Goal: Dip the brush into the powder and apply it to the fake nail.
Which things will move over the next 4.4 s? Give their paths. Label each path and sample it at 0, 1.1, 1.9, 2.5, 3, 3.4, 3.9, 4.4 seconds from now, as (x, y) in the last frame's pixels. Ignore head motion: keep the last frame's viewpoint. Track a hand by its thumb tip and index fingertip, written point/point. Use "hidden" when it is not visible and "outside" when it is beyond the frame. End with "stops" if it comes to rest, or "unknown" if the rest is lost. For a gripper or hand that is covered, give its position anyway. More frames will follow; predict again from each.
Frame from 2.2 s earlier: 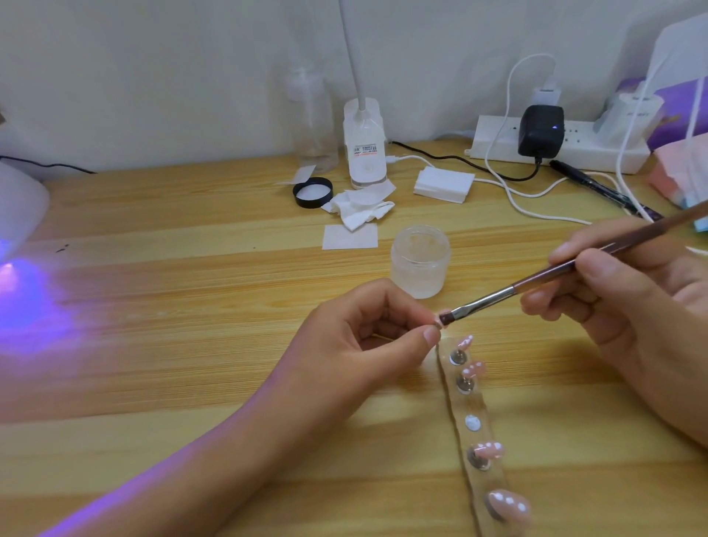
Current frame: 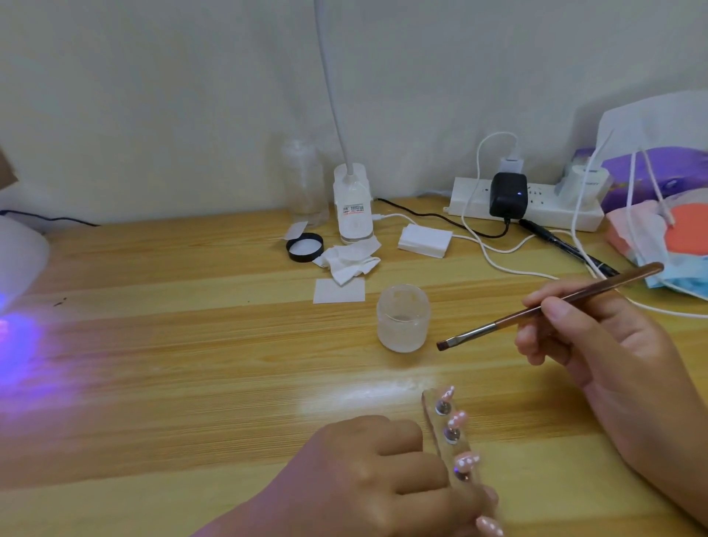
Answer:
brown-handled nail brush: (551, 306) (549, 324) (554, 324) (550, 322) (555, 330) (559, 322) (546, 329) (555, 325)
small translucent jar: (403, 319) (423, 324) (404, 321) (398, 321) stops
pink dotted fake nail on stand: hidden (386, 335) (373, 324) (425, 373) (429, 377) (416, 370) (420, 376) (425, 373)
left hand: (467, 497)/(487, 497) (398, 354)/(401, 358) (381, 343)/(388, 345) (417, 387)/(438, 381) (419, 392)/(437, 388) (410, 380)/(436, 375) (415, 385)/(436, 377) (430, 399)/(433, 386)
right hand: (570, 309)/(527, 298) (552, 330)/(523, 319) (566, 326)/(538, 320) (569, 318)/(545, 317) (561, 323)/(538, 330) (571, 313)/(548, 319) (566, 314)/(523, 316) (558, 316)/(534, 324)

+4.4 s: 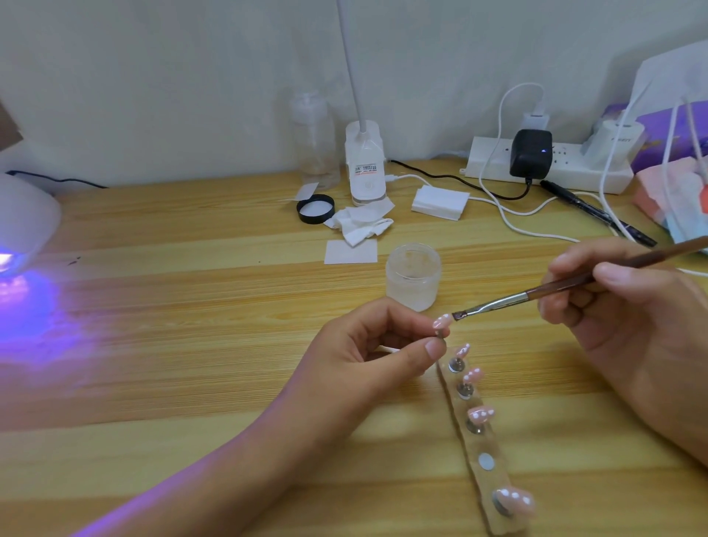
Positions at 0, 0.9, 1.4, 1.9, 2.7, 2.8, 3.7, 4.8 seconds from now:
brown-handled nail brush: (580, 279) (578, 261) (571, 284) (586, 284) (577, 288) (573, 292) (568, 295) (585, 273)
pink dotted fake nail on stand: (441, 326) (444, 329) (446, 337) (452, 339) (448, 331) (445, 331) (441, 336) (489, 422)
left hand: (446, 350)/(449, 338) (438, 344)/(452, 337) (446, 351)/(450, 349) (450, 351)/(449, 348) (443, 347)/(445, 346) (450, 351)/(446, 343) (441, 348)/(447, 345) (493, 419)/(482, 418)
right hand: (582, 272)/(559, 276) (575, 263)/(567, 261) (566, 282)/(560, 292) (586, 282)/(568, 287) (591, 281)/(574, 280) (583, 287)/(571, 284) (572, 291)/(556, 288) (580, 272)/(561, 274)

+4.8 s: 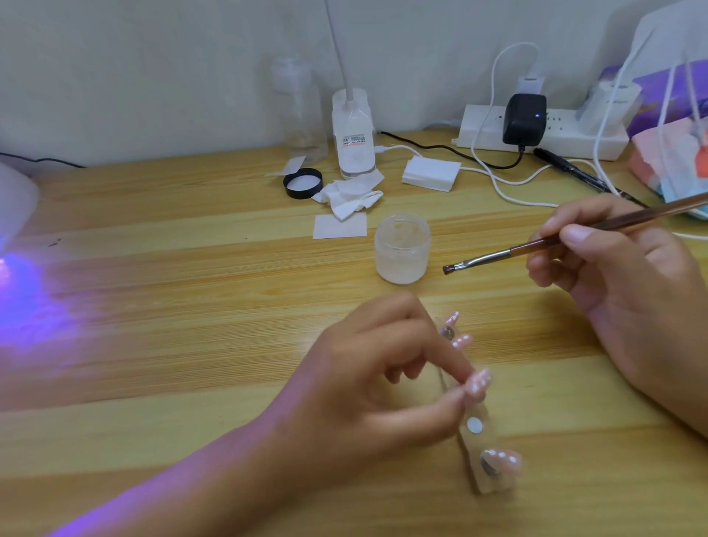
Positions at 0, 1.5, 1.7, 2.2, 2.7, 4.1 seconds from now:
brown-handled nail brush: (575, 234) (571, 220) (573, 219) (567, 248) (544, 262) (569, 224)
small translucent jar: (402, 248) (402, 248) (402, 248) (429, 252) (433, 254) (405, 247)
pink dotted fake nail on stand: (477, 385) (490, 419) stops
large pink dotted fake nail on stand: (499, 462) (449, 330) (362, 230) (406, 259) (410, 264) (415, 277)
left hand: (480, 382)/(470, 382) (475, 372)/(487, 358) (383, 267)/(374, 253) (399, 285)/(411, 281) (404, 289)/(411, 289) (413, 301)/(419, 283)
right hand: (571, 234)/(551, 236) (580, 209)/(557, 212) (575, 212)/(540, 211) (568, 240)/(542, 245) (518, 264)/(484, 267) (566, 219)/(550, 226)

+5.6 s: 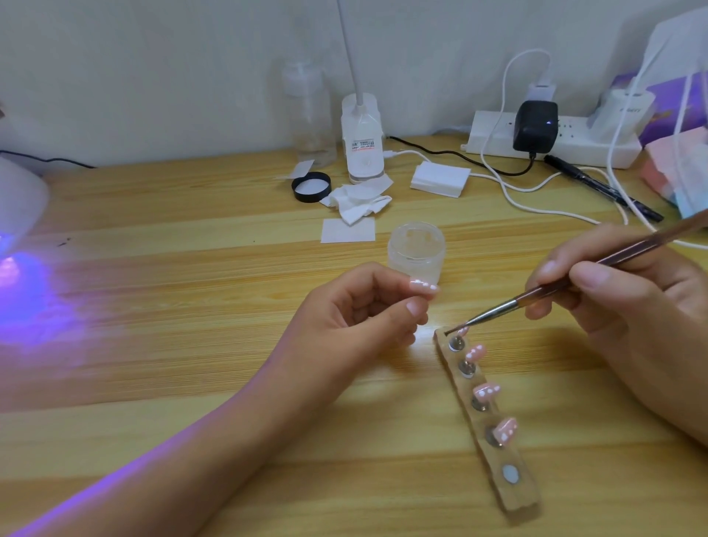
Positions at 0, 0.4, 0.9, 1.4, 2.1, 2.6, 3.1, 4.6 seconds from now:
brown-handled nail brush: (575, 278) (577, 251) (575, 263) (573, 266) (577, 243) (577, 241) (561, 260) (574, 259)
large pink dotted fake nail on stand: (423, 289) (422, 293) (429, 298) (427, 296) (430, 296) (441, 304) (443, 312) (436, 304)
left hand: (422, 308)/(437, 301) (422, 306)/(438, 302) (431, 312)/(443, 311) (434, 320)/(429, 313) (436, 321)/(430, 314) (436, 319)/(441, 315) (439, 326)/(445, 321) (441, 330)/(434, 327)
right hand: (570, 268)/(554, 271) (580, 242)/(554, 239) (593, 246)/(547, 249) (586, 269)/(553, 252) (587, 246)/(552, 238) (584, 240)/(579, 239) (563, 259)/(552, 261) (593, 254)/(575, 246)

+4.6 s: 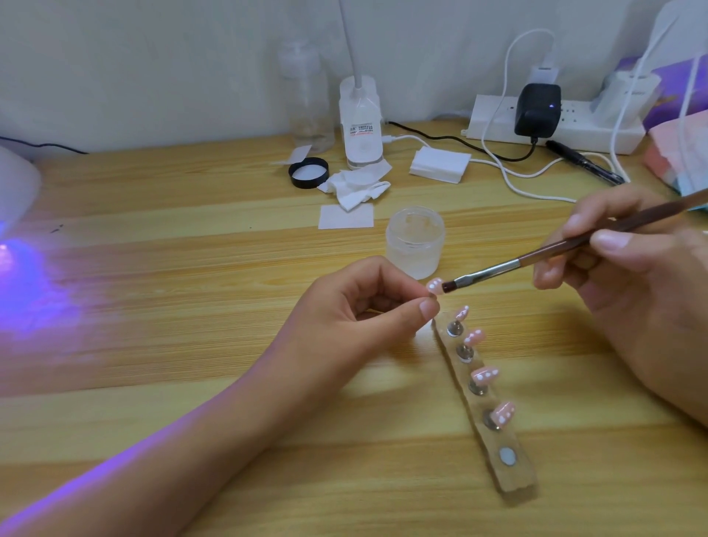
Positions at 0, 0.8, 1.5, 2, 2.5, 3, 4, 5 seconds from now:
brown-handled nail brush: (575, 241) (572, 246) (572, 244) (573, 246) (574, 249) (575, 239) (574, 250) (591, 223)
large pink dotted fake nail on stand: (435, 288) (442, 312) (445, 309) (444, 311) (444, 307) (444, 303) (441, 299) (534, 469)
left hand: (439, 314)/(432, 311) (438, 321)/(443, 316) (436, 321)/(442, 318) (439, 322)/(445, 318) (439, 320)/(443, 314) (438, 317)/(441, 314) (436, 313)/(434, 311) (514, 447)/(491, 438)
right hand: (595, 237)/(576, 227) (570, 242)/(562, 245) (578, 241)/(561, 243) (579, 239)/(565, 237) (594, 238)/(579, 233) (592, 231)/(579, 228) (584, 242)/(571, 235) (588, 220)/(576, 217)

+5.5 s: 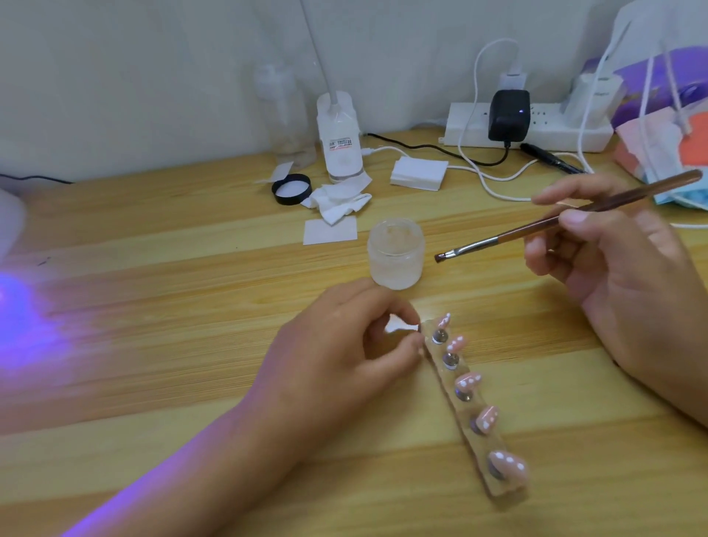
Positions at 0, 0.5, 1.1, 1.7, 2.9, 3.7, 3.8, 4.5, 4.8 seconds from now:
brown-handled nail brush: (569, 217) (561, 216) (550, 211) (544, 246) (558, 211) (558, 205) (557, 207) (549, 215) (548, 225)
small translucent jar: (396, 254) (396, 254) (396, 254) (424, 256) (402, 251) stops
small pink dotted fake nail on stand: (441, 328) (416, 277) (375, 255) (411, 290) (395, 275) (417, 297) stops
left hand: (426, 337)/(419, 331) (439, 302)/(431, 304) (380, 277)/(383, 266) (410, 302)/(413, 295) (393, 297)/(394, 294) (415, 316)/(420, 309) stops
right hand: (556, 216)/(545, 209) (564, 217)/(538, 212) (572, 221)/(534, 206) (535, 251)/(506, 242) (565, 202)/(534, 207) (562, 205)/(538, 202) (555, 204)/(534, 201) (548, 209)/(530, 212) (556, 221)/(541, 228)

